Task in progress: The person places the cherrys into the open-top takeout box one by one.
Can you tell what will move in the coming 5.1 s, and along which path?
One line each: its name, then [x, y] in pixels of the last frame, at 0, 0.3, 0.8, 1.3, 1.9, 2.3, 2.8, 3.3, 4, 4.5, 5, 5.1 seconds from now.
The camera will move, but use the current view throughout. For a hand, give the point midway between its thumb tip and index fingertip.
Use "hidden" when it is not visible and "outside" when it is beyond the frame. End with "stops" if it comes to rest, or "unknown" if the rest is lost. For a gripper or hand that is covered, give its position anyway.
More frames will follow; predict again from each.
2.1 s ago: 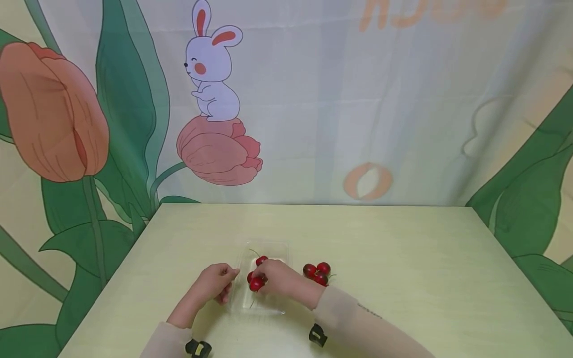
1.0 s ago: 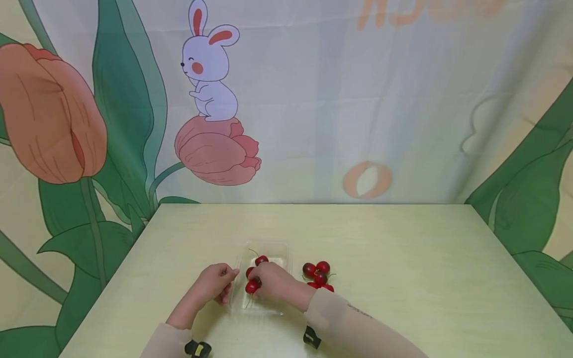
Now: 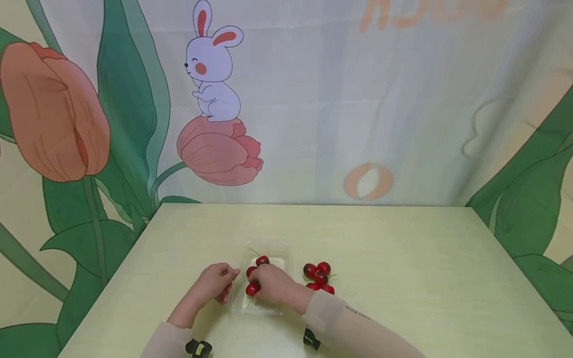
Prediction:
right hand: [256, 283] [255, 283] [255, 283] [255, 276] [278, 258] [298, 253] [315, 247] [320, 253] [318, 259] stops

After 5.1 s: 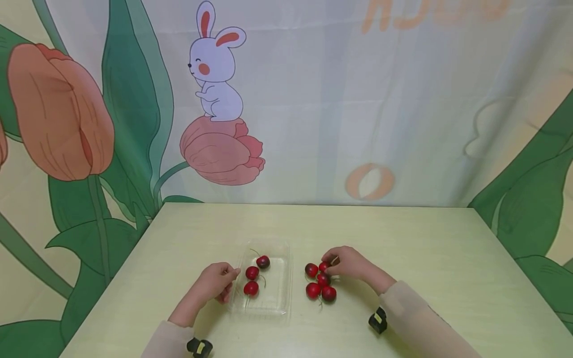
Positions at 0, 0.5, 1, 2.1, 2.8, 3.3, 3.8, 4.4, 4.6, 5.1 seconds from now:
red cherry: [325, 266] [325, 264] [326, 258] [319, 254] [301, 248] [288, 248] [278, 251] [272, 255] stops
right hand: [321, 261] [321, 257] [321, 254] [316, 249] [299, 244] [287, 244] [277, 247] [272, 250] stops

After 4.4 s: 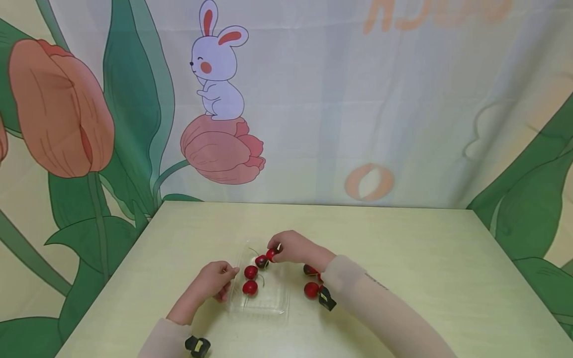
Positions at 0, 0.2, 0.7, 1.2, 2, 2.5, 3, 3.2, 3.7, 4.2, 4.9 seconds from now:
right hand: [272, 250] [272, 250] [272, 253] [272, 254] [272, 256] [272, 255] [272, 254] [273, 253] [273, 247] [277, 243] [294, 250]

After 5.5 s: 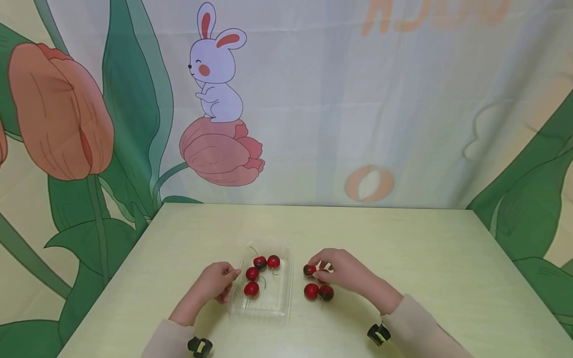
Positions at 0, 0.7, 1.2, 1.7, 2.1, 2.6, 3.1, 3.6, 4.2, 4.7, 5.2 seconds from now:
dark red cherry: [326, 292] [326, 292] [326, 292] [326, 293] [328, 292] [331, 289] [332, 282] [327, 274] [311, 267] [298, 267] [282, 267]
right hand: [310, 264] [319, 280] [322, 286] [322, 288] [324, 287] [327, 284] [328, 277] [323, 270] [310, 264] [297, 262] [282, 262]

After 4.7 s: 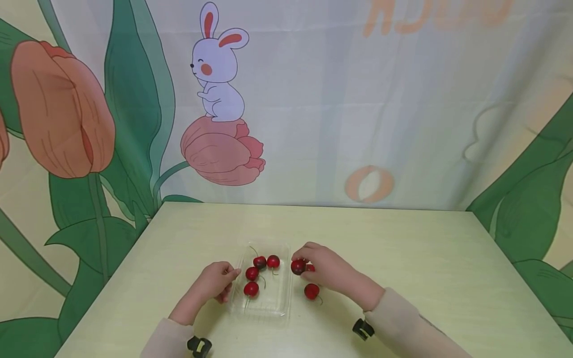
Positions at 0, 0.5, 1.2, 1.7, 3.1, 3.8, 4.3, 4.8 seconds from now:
dark red cherry: [298, 266] [283, 266] [275, 267] [273, 267] [274, 272] stops
right hand: [297, 261] [282, 262] [274, 264] stops

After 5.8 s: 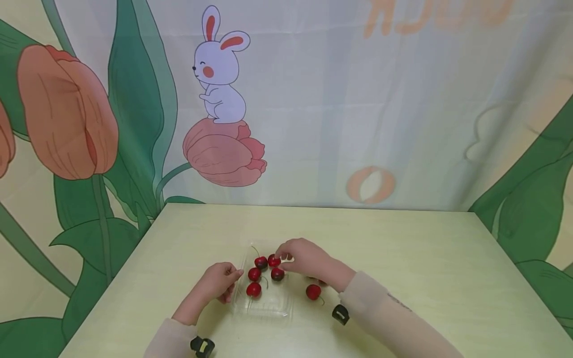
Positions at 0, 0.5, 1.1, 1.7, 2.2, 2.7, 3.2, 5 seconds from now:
red cherry: [313, 291] [313, 291] [313, 291] [313, 291] [313, 292] [313, 293] [314, 293] [306, 273]
right hand: [279, 257] [291, 258] [303, 274] [308, 284] [309, 286] [310, 287] [310, 286] [304, 267]

